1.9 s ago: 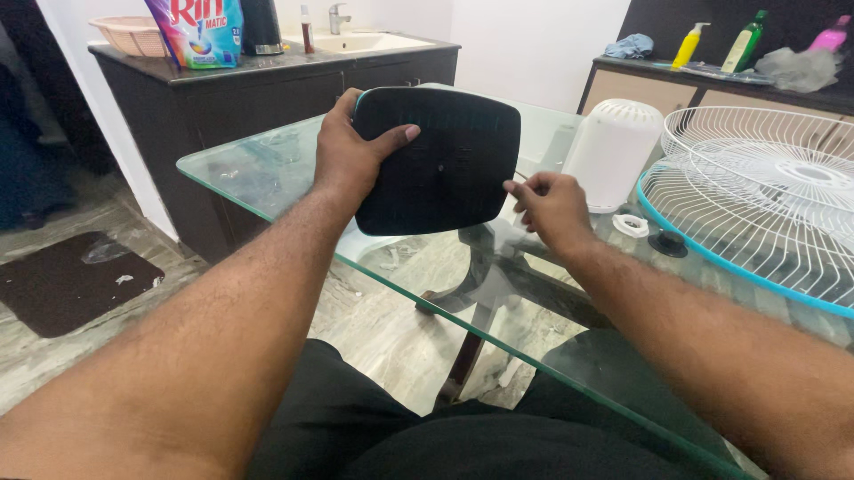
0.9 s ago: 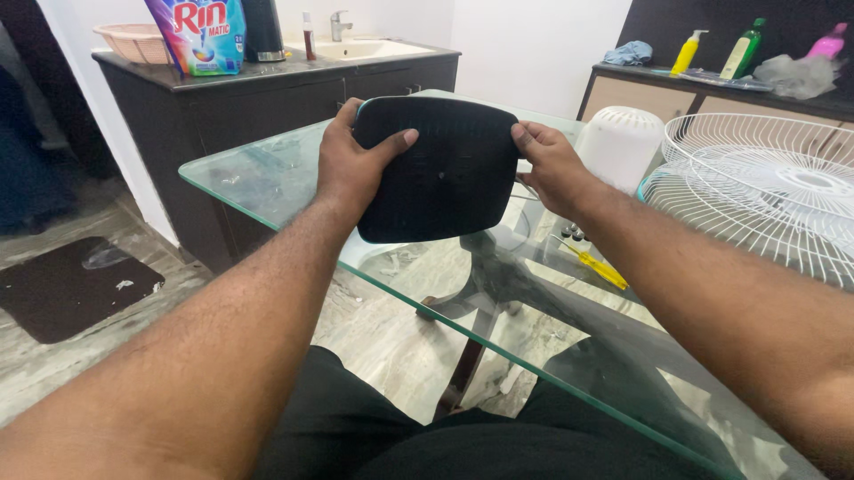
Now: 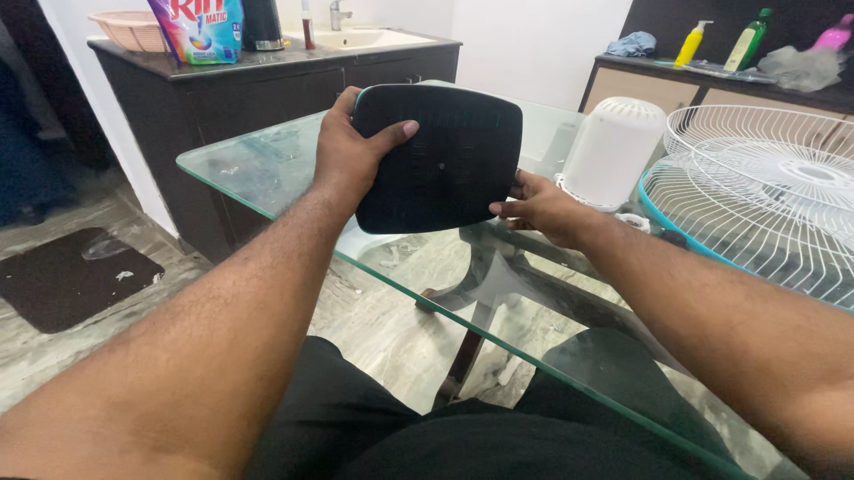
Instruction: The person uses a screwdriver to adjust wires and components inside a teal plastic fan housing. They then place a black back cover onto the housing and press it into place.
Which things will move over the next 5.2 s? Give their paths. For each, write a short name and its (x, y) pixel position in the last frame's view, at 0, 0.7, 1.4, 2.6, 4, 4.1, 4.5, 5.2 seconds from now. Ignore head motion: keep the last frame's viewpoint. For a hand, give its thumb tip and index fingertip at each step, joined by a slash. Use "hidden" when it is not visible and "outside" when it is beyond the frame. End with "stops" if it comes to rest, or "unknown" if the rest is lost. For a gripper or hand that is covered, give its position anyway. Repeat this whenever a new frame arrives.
left hand: (413, 131)/(386, 108) (391, 214)/(377, 189) (388, 202)/(374, 186) (384, 177)/(357, 138) (389, 199)/(361, 164) (390, 200)/(362, 164) (389, 200)/(361, 162) (398, 125)/(372, 102)
right hand: (493, 208)/(492, 182) (495, 207)/(494, 190) (490, 207)/(493, 197) (500, 177)/(495, 187) (492, 200)/(494, 197) stops

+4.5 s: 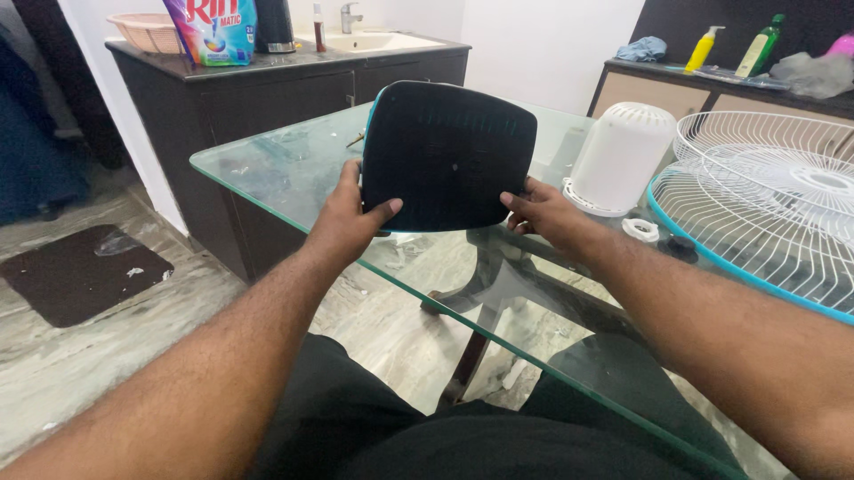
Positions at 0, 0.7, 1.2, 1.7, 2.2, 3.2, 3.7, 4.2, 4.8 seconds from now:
left hand: (397, 203)/(370, 166) (407, 129)/(381, 106) (407, 119)/(393, 101) (404, 117)/(392, 100) (403, 119)/(391, 101) (407, 117)/(402, 72) stops
right hand: (502, 194)/(498, 197) (501, 199)/(500, 197) (500, 199)/(501, 202) (519, 181)/(532, 180) (526, 124)/(505, 124) (534, 113)/(510, 119) (531, 104)/(506, 118) (529, 110)/(505, 121) (496, 206)/(523, 194)

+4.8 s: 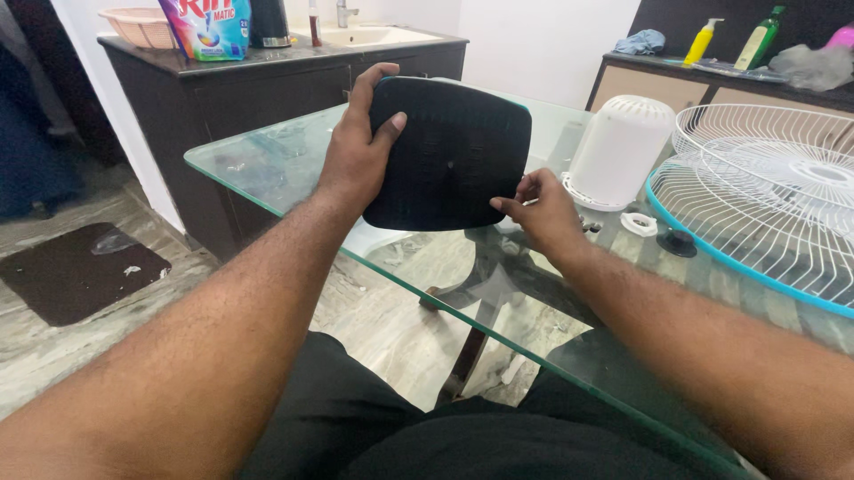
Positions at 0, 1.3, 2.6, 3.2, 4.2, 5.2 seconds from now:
teal fan housing with black back cover: (447, 155) (447, 152) (453, 152) (453, 151) (449, 134) (439, 127)
left hand: (402, 117)/(393, 68) (407, 110)/(399, 67) (408, 114)/(409, 63) (408, 106)/(405, 65) (392, 85)/(388, 53) (382, 77)/(380, 42)
right hand: (492, 202)/(520, 190) (491, 201)/(509, 202) (491, 202)/(513, 196) (492, 204)/(514, 195) (496, 192)/(516, 177) (509, 185)/(499, 182)

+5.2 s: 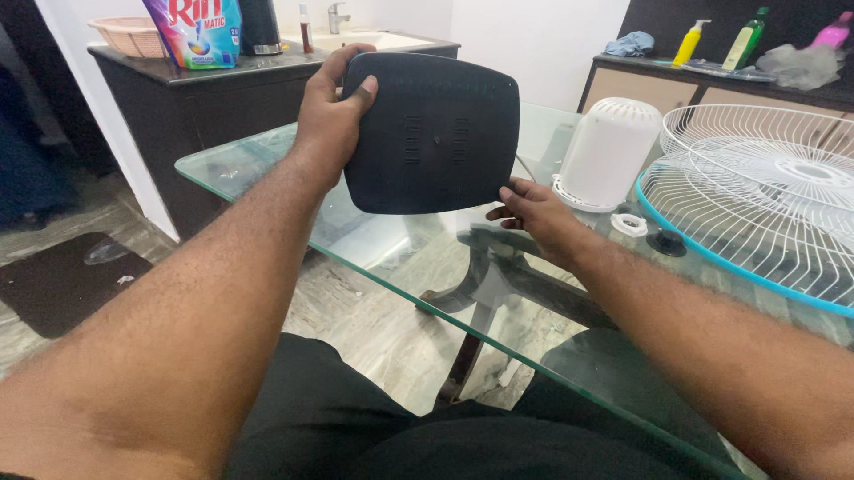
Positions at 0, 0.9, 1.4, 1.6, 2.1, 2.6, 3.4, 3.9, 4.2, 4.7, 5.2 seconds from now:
teal fan housing with black back cover: (432, 133) (435, 133) (443, 146) (444, 150) (446, 155) stops
small black rubber foot with screw: (566, 225) (566, 225) (566, 225) (566, 225) (566, 225) (566, 225) (570, 216) (573, 210) (564, 191) (535, 208) (524, 206)
left hand: (374, 85)/(371, 50) (379, 82)/(374, 46) (393, 98)/(391, 58) (394, 103)/(392, 64) (399, 108)/(397, 71) stops
right hand: (503, 189)/(493, 187) (498, 188)/(490, 189) (495, 200)/(489, 197) (493, 202)/(494, 201) (564, 187)/(562, 184) (576, 226)/(576, 216) (563, 225)/(560, 221) (572, 207)/(572, 201) (573, 183)/(566, 183) (543, 202)/(535, 208) (530, 203)/(522, 207)

